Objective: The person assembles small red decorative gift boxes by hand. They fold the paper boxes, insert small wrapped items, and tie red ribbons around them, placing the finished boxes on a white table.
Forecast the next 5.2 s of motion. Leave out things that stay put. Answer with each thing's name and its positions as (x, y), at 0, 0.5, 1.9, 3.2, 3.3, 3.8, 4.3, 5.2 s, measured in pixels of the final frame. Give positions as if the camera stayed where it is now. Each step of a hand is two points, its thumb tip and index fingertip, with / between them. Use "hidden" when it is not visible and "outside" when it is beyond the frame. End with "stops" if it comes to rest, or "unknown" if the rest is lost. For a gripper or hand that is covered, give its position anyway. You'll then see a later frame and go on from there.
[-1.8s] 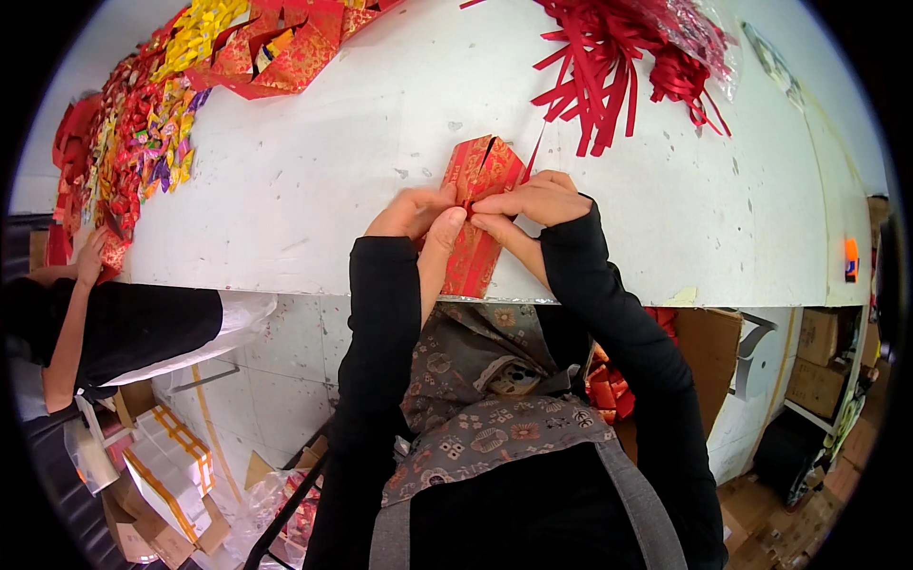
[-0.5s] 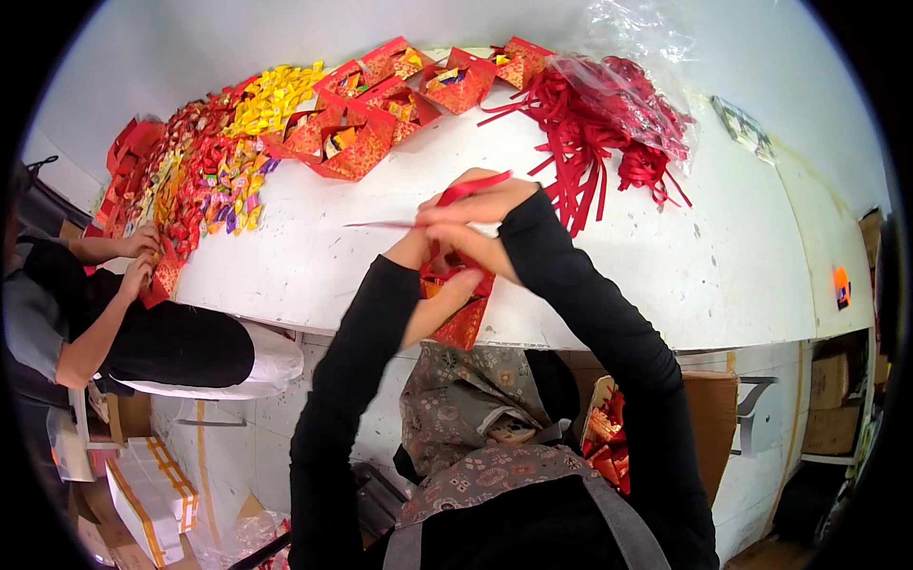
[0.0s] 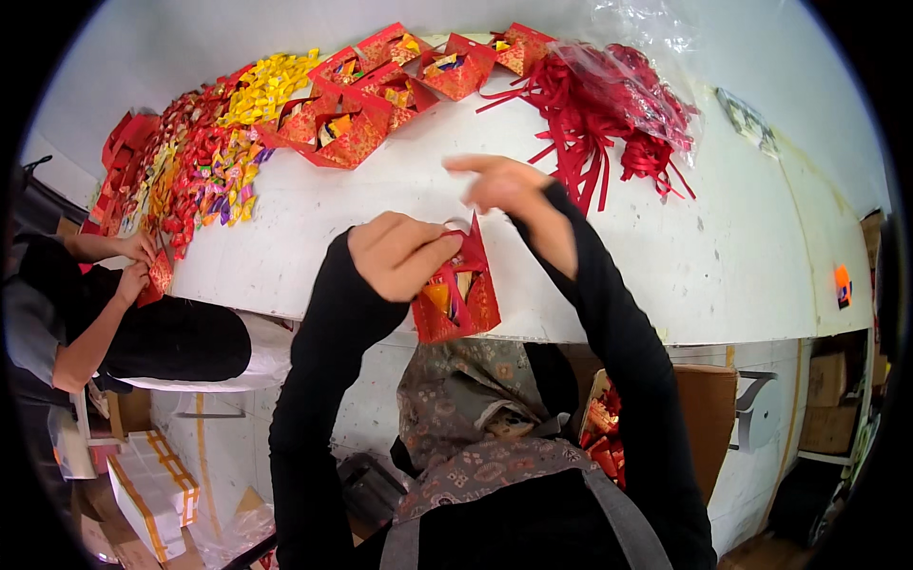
red and gold paper gift box: (455, 289) (439, 255) (457, 281) (496, 275) (500, 274) (485, 279) stops
red satin ribbon: (455, 256) (481, 231) (449, 261) (492, 263) (494, 262) (486, 257) (491, 267) (485, 273)
left hand: (440, 256)/(459, 238) (341, 193)/(359, 188) (442, 282)/(443, 274) (480, 267)/(481, 251) (475, 265)/(477, 252) (474, 268)/(472, 246) (474, 273)/(468, 254) (451, 276)/(452, 269)
right hand: (485, 217)/(466, 211) (541, 186)/(541, 199) (458, 253)/(452, 247) (497, 283)/(498, 272) (499, 284)/(501, 277) (494, 268)/(488, 250) (499, 266)/(497, 255) (508, 262)/(508, 254)

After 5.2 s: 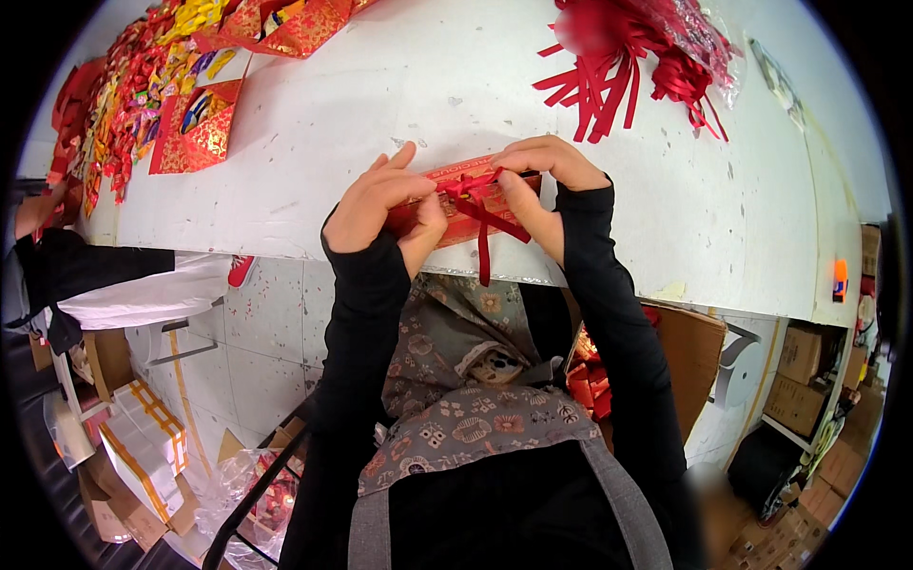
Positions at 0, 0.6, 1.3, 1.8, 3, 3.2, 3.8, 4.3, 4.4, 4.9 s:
red and gold paper gift box: (464, 202) (458, 213) (600, 363) hidden hidden hidden hidden hidden hidden hidden
red and gold paper gift box: (197, 128) (197, 128) (207, 129) (352, 202) (436, 186) (441, 183) (422, 184) (430, 172) (430, 176) (437, 175)
left hand: (421, 195)/(421, 188) (396, 217)/(395, 222) (152, 147)/(131, 153) (308, 205)/(302, 165) (422, 231)/(408, 178) (428, 228)/(406, 177) (408, 223)/(387, 172) (431, 225)/(385, 155) (415, 221)/(393, 160) (418, 220)/(403, 164)
right hand: (500, 179)/(502, 169) (532, 188)/(544, 191) (620, 406)/(598, 388) (380, 203)/(386, 187) (454, 194)/(463, 206) (443, 192)/(450, 206) (474, 211)/(481, 202) (473, 159)/(450, 175) (474, 162)/(459, 184) (443, 182)/(447, 199)

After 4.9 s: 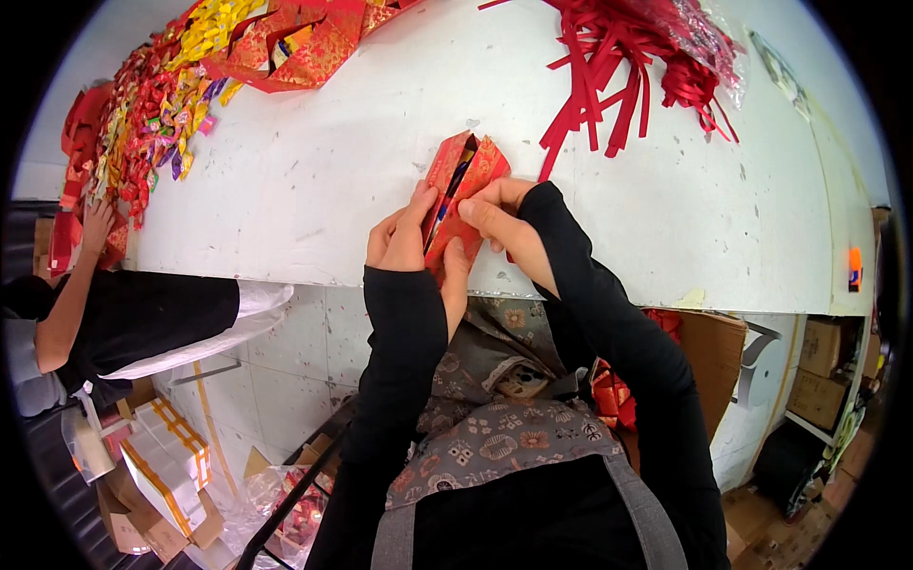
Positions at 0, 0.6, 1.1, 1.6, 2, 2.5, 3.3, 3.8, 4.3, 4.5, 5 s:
red and gold paper gift box: (461, 197) (460, 208) (464, 190) (457, 191) (455, 193) (454, 197) (454, 195) (455, 196) (457, 210) (463, 206) (463, 256)
red satin ribbon: (471, 211) (513, 248) (513, 252) (521, 241) (519, 243) (517, 245) (525, 241) (527, 237) (521, 244) (519, 241) (418, 240)
left hand: (445, 243)/(427, 189) (434, 215)/(418, 175) (453, 238)/(418, 181) (464, 237)/(422, 191) (460, 247)/(446, 225) (451, 243)/(415, 189) (459, 247)/(420, 191) (459, 250)/(421, 187) (430, 203)/(431, 203) (417, 196)/(420, 199) (111, 162)/(154, 145)
right hand: (468, 205)/(472, 221) (475, 202)/(476, 219) (468, 199)/(472, 218) (470, 191)/(480, 212) (469, 195)/(476, 212) (461, 196)/(475, 216) (464, 196)/(483, 215) (455, 196)/(474, 211) (447, 201)/(463, 216) (456, 203)/(466, 206) (599, 235)/(564, 204)

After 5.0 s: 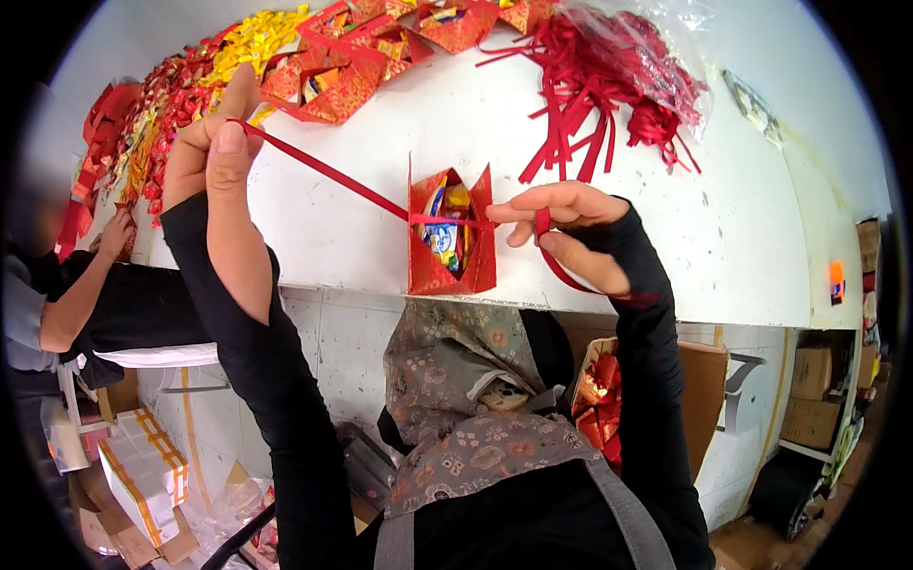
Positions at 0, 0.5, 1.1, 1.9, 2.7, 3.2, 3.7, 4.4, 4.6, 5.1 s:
red and gold paper gift box: (451, 231) (413, 268) (447, 260) (434, 244) (425, 230) (429, 236) (426, 242) (463, 244) (464, 246) (505, 252)
red satin ribbon: (421, 218) (412, 257) (442, 139) (438, 177) (417, 272) (426, 227) (431, 249) (471, 208) (457, 214) (474, 215)
left hand: (221, 122)/(244, 126) (296, 91)/(305, 106) (457, 170)/(457, 136) (360, 179)/(376, 180) (397, 260)/(386, 245) (413, 226)/(404, 221) (416, 268)/(420, 260) (456, 232)/(448, 228) (447, 228)/(423, 217) (490, 228)/(471, 197)
right hand: (557, 235)/(527, 209) (530, 230)/(497, 212) (431, 179)/(409, 143) (471, 158)/(449, 161) (454, 235)/(453, 199) (459, 242)/(459, 203) (442, 236)/(432, 219) (470, 203)/(466, 200) (508, 155)/(491, 154) (350, 145)/(342, 154)

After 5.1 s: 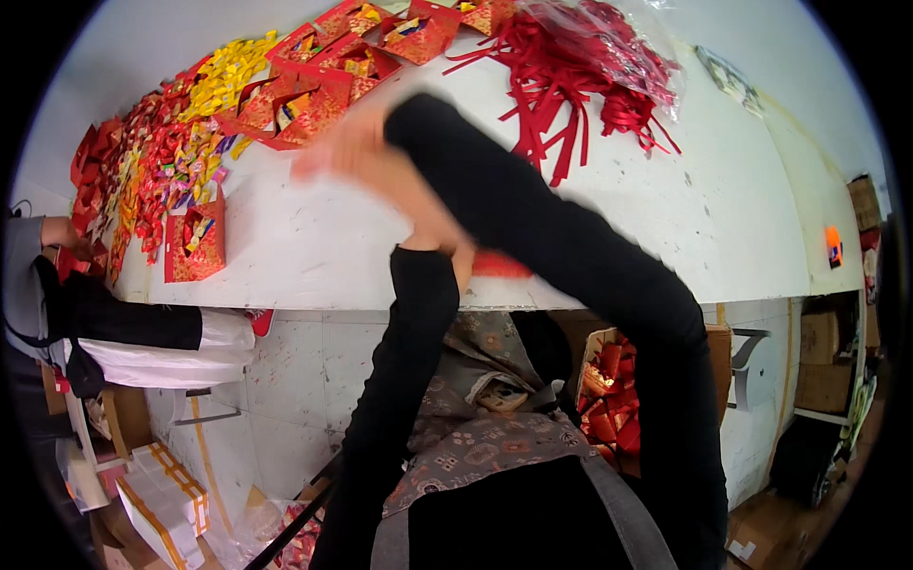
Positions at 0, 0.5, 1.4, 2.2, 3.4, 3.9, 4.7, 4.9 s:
red and gold paper gift box: (488, 256) (474, 220) (462, 225) (467, 244) (463, 246) (455, 250) (634, 349) hidden
red satin ribbon: (454, 223) (471, 222) (454, 215) (474, 219) (460, 230) (453, 243) hidden hidden
red and gold paper gift box: (194, 239) (194, 239) (194, 239) (194, 239) (194, 239) (194, 239) (203, 238) (233, 224)
left hand: (471, 234)/(449, 205) (451, 228)/(454, 207) (445, 218)/(440, 206) (460, 235)/(451, 214) (440, 228)/(443, 223) (416, 261)/(415, 271) (163, 245)/(159, 242) (193, 242)/(187, 237)
right hand: (322, 172)/(317, 180) (465, 238)/(468, 238) (471, 239)/(477, 233) (474, 234)/(472, 216) (477, 212)/(467, 198) (498, 223)/(497, 211) (614, 380)/(593, 352) (574, 378)/(558, 352)

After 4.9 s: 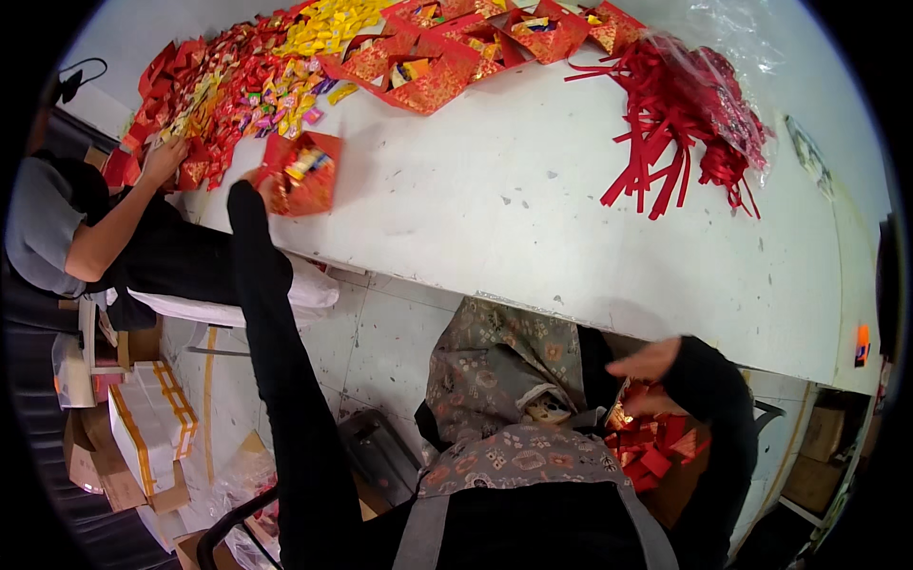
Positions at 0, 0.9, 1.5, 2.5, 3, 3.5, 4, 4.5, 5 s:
red and gold paper gift box: (301, 174) (526, 230) (522, 234) (531, 236) (533, 236) (529, 250) (533, 242) (482, 272) (487, 265)
red satin ribbon: hidden (599, 202) (613, 208) (533, 253) (603, 215) (593, 202) (530, 229) (491, 265) (504, 186)
left hand: (254, 183)/(248, 176) (509, 250)/(498, 204) (512, 251)/(498, 209) (512, 263)/(515, 216) (516, 268)/(517, 222) (520, 232)/(518, 237) (418, 208)/(435, 211) (360, 93)/(372, 92) (537, 108)/(541, 91)
right hand: (624, 404)/(615, 376) (608, 205)/(608, 194) (618, 215)/(627, 209) (536, 253)/(542, 267) (530, 247)/(536, 262) (532, 241)/(542, 252) (600, 251)/(611, 242) (591, 238)/(577, 227) (510, 188)/(478, 175)

